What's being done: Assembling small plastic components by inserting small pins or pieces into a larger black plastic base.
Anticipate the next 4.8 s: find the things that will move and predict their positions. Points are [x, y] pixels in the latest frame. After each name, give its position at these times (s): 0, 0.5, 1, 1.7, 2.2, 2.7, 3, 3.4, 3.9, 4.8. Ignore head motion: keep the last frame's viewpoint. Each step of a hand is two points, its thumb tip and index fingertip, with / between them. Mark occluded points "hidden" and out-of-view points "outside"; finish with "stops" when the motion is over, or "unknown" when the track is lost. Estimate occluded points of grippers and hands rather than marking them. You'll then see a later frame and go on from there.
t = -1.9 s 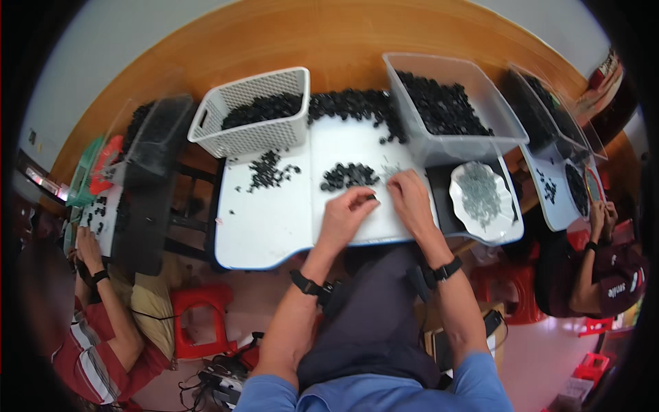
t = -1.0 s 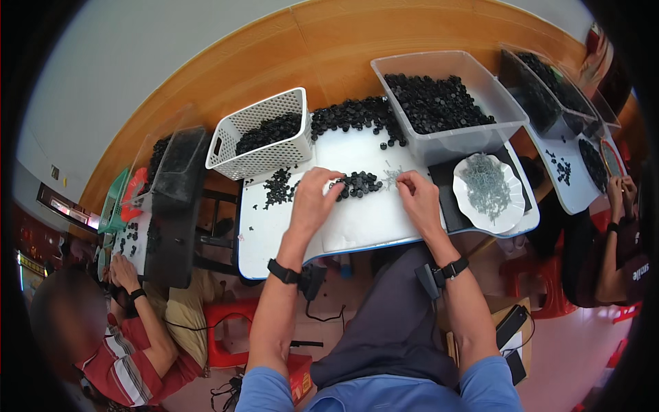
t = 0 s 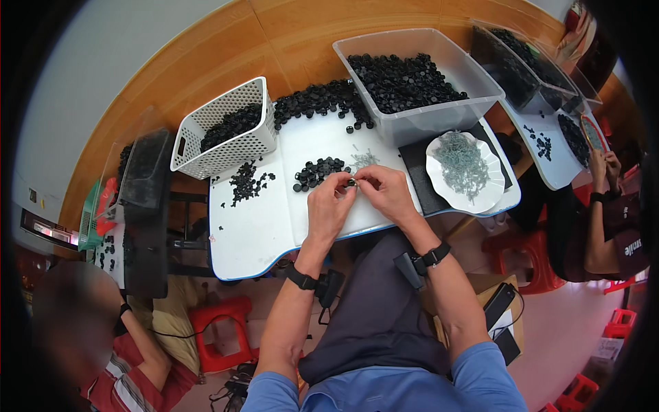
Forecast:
small black plastic insert: [351, 182] [351, 185] [352, 188] [351, 187] [356, 184] [366, 170] [366, 168] [362, 172] [351, 185] hidden
black round plastic cap: hidden hidden hidden hidden hidden hidden hidden [322, 184] [346, 190] [348, 188]
left hand: [355, 188]/[349, 176] [352, 189]/[348, 180] [352, 190]/[349, 180] [355, 190]/[350, 182] [355, 190]/[350, 182] [323, 201]/[316, 190] [299, 199]/[292, 187] [326, 191]/[318, 178] [348, 197]/[343, 183] [350, 196]/[345, 184]

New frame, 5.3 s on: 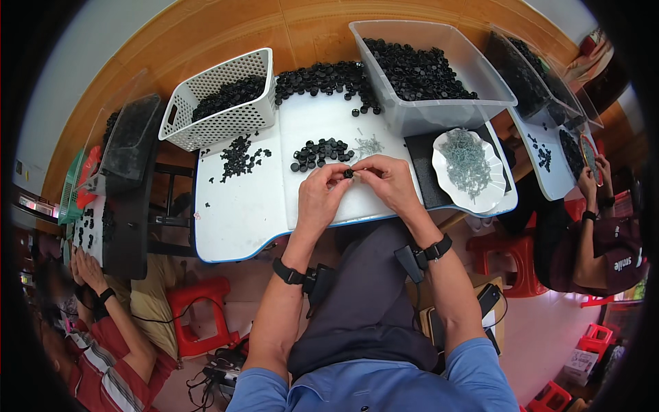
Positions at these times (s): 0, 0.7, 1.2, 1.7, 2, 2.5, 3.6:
black round plastic cap: [349, 173] [348, 175] [347, 176] [344, 175] [342, 174] [339, 172] [338, 166]
left hand: [348, 181]/[345, 168] [347, 183]/[345, 169] [348, 182]/[345, 171] [348, 183]/[346, 170] [346, 179]/[346, 171] [342, 176]/[341, 168] [338, 170]/[335, 162]
right hand: [357, 173]/[355, 168] [359, 176]/[357, 171] [357, 177]/[355, 174] [356, 181]/[352, 176] [355, 181]/[349, 170] [366, 166]/[365, 161] [365, 158]/[365, 155]

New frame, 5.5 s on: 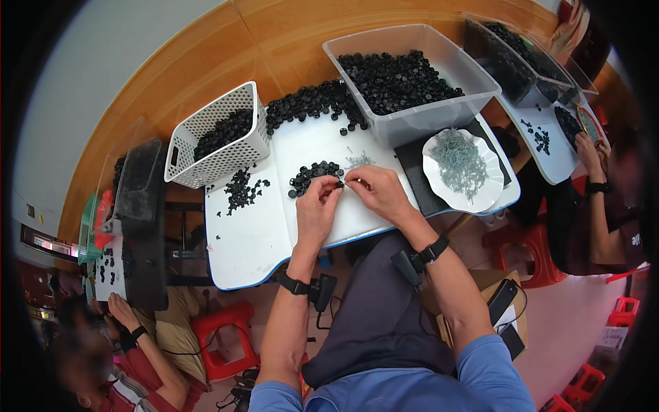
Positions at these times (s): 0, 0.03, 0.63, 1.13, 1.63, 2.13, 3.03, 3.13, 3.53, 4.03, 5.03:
small black plastic insert: [340, 184] [340, 185] [342, 186] [344, 188] [343, 184] [346, 186] [352, 167] [352, 166] [351, 168] [339, 185] hidden
black round plastic cap: hidden hidden hidden hidden hidden hidden [294, 192] [294, 192] [301, 193] [335, 190] [336, 193]
left hand: [339, 189]/[335, 181] [339, 189]/[335, 180] [342, 191]/[339, 180] [344, 192]/[340, 181] [345, 189]/[338, 182] [346, 192]/[341, 182] [294, 199]/[290, 185] [296, 199]/[292, 187] [303, 201]/[296, 193] [336, 198]/[330, 188] [337, 200]/[332, 187]

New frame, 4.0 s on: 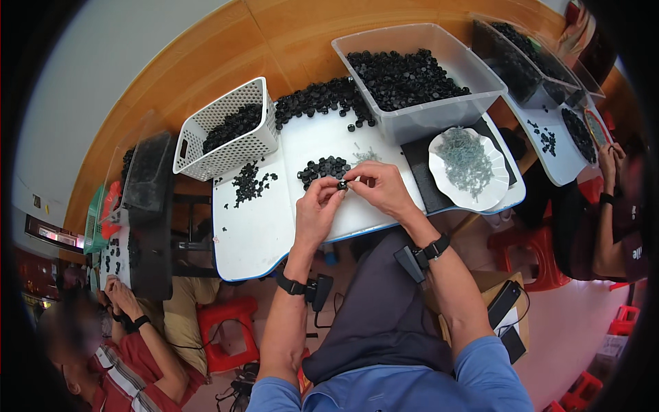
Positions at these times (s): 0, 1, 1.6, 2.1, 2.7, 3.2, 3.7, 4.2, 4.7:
right hand: [353, 183]/[347, 177] [351, 188]/[347, 180] [356, 186]/[352, 181] [359, 187]/[355, 182] [360, 188]/[354, 183] [357, 188]/[352, 184] [353, 191]/[346, 186] [365, 172]/[363, 163] [373, 170]/[371, 162]

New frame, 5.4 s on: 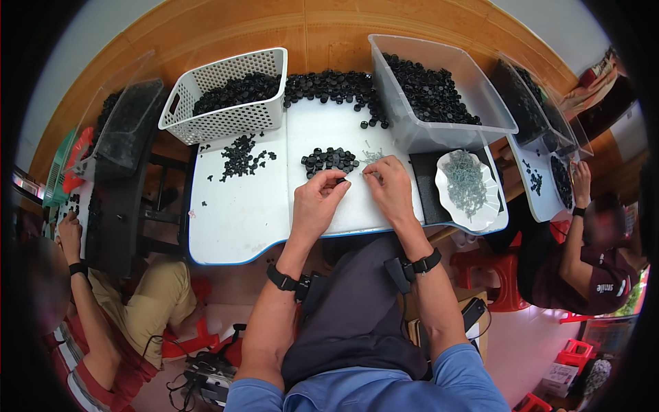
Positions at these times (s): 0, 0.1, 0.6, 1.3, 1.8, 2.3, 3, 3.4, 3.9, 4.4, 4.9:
small black plastic insert: hidden hidden hidden hidden hidden hidden [347, 176] [350, 180] [350, 179] [354, 176] [363, 169]

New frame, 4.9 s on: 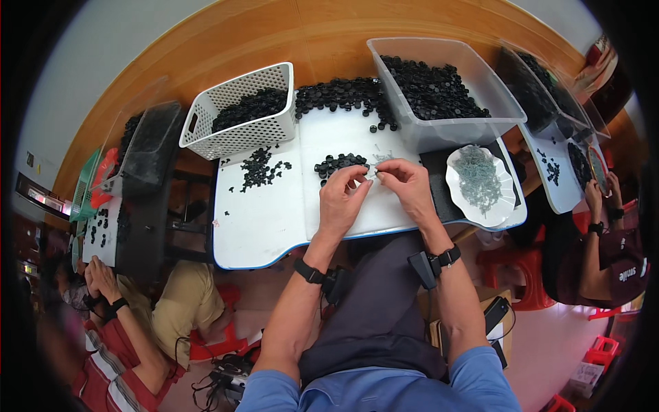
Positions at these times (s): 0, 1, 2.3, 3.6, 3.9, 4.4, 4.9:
left hand: [367, 184]/[363, 171] [356, 193]/[351, 182] [360, 196]/[356, 180] [365, 196]/[359, 187] [364, 196]/[359, 189] [362, 196]/[357, 187] [359, 192]/[358, 186]
right hand: [379, 176]/[376, 170] [371, 182]/[368, 175] [369, 188]/[366, 183] [370, 190]/[368, 185] [369, 191]/[367, 186] [365, 194]/[363, 190] [367, 193]/[361, 183]

